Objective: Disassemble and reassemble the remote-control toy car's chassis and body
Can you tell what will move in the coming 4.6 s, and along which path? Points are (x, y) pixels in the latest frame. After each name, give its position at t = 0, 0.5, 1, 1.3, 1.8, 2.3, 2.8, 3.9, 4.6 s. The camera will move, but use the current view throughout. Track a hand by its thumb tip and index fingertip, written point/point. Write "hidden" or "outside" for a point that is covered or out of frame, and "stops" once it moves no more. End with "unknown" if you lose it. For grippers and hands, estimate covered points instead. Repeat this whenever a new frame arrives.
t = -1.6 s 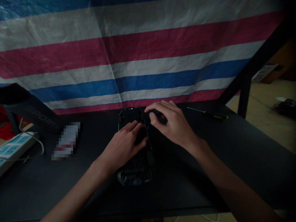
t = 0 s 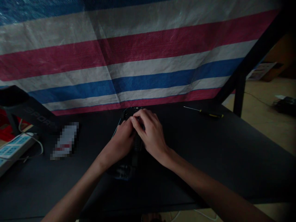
black-handled screwdriver: (139, 123) (143, 135) (153, 110) (158, 124) (150, 137) (149, 137) (152, 116) (149, 117) (149, 115)
left hand: (137, 128)/(142, 129) (135, 125)/(137, 125) (142, 138)/(142, 130) (141, 137)/(141, 131) (141, 137)/(140, 133) stops
right hand: (132, 119)/(132, 122) (138, 122)/(133, 114) (154, 105)/(155, 112) (152, 108)/(154, 118) (140, 125)/(144, 134) (139, 124)/(144, 134) (147, 109)/(149, 116) (144, 114)/(145, 119) (144, 116)/(143, 117)

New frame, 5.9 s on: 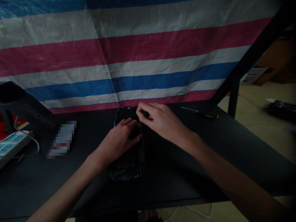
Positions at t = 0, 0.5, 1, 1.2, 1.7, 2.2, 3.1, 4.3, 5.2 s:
black-handled screwdriver: (144, 115) (143, 114) (145, 112) (146, 113) (146, 113) (146, 113) (143, 111) (146, 133) (148, 132)
left hand: (140, 136)/(139, 130) (140, 136)/(139, 130) (140, 136)/(139, 130) (140, 136)/(139, 131) (141, 135)/(139, 130) (140, 135)/(139, 130) (140, 135)/(139, 131) (140, 134)/(139, 130) (139, 129)/(137, 132)
right hand: (139, 115)/(137, 118) (140, 115)/(137, 115) (141, 114)/(139, 115) (140, 114)/(139, 117) (142, 113)/(140, 116) (142, 113)/(139, 115) (141, 112)/(137, 113) (143, 129)/(138, 128) (142, 129)/(137, 128)

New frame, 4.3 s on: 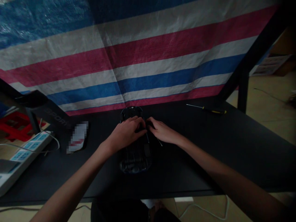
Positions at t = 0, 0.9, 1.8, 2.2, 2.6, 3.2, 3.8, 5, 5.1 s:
black and blue toy car: (135, 142) (136, 142) (135, 142) (135, 140) (136, 140) (135, 141) (134, 139) (140, 145) (140, 146)
black-handled screwdriver: (152, 130) (154, 129) (154, 130) (153, 129) (153, 128) (159, 128) (162, 112) (117, 118) (114, 120)
left hand: (146, 130)/(145, 128) (145, 126)/(143, 129) (143, 125)/(141, 129) (143, 123)/(142, 126) (142, 121)/(141, 127) (149, 123)/(149, 123) (123, 115)/(121, 107) (123, 126)/(125, 121) (122, 126)/(125, 121)
right hand: (148, 126)/(144, 126) (148, 127)/(143, 125) (148, 126)/(143, 125) (147, 126)/(143, 125) (147, 126)/(143, 125) (152, 121)/(148, 119) (157, 108)/(158, 104) (110, 122)/(112, 120) (111, 123)/(107, 123)

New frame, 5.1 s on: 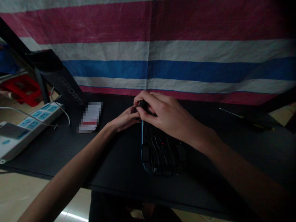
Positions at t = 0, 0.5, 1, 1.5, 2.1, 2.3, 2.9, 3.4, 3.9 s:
black-handled screwdriver: (143, 106) (148, 107) (148, 107) (147, 110) (147, 107) (146, 109) (149, 109) (148, 109) (147, 107)
right hand: (140, 110)/(134, 108) (142, 109)/(138, 109) stops

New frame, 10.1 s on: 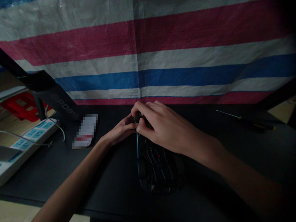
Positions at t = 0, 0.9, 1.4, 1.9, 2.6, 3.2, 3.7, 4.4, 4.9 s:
right hand: (137, 121)/(132, 122) (133, 123)/(129, 121) (134, 120)/(130, 119) (133, 120)/(132, 124) (136, 118)/(133, 120) (137, 119)/(133, 120) (136, 121)/(131, 121) (134, 120)/(130, 122) (131, 118)/(131, 120)

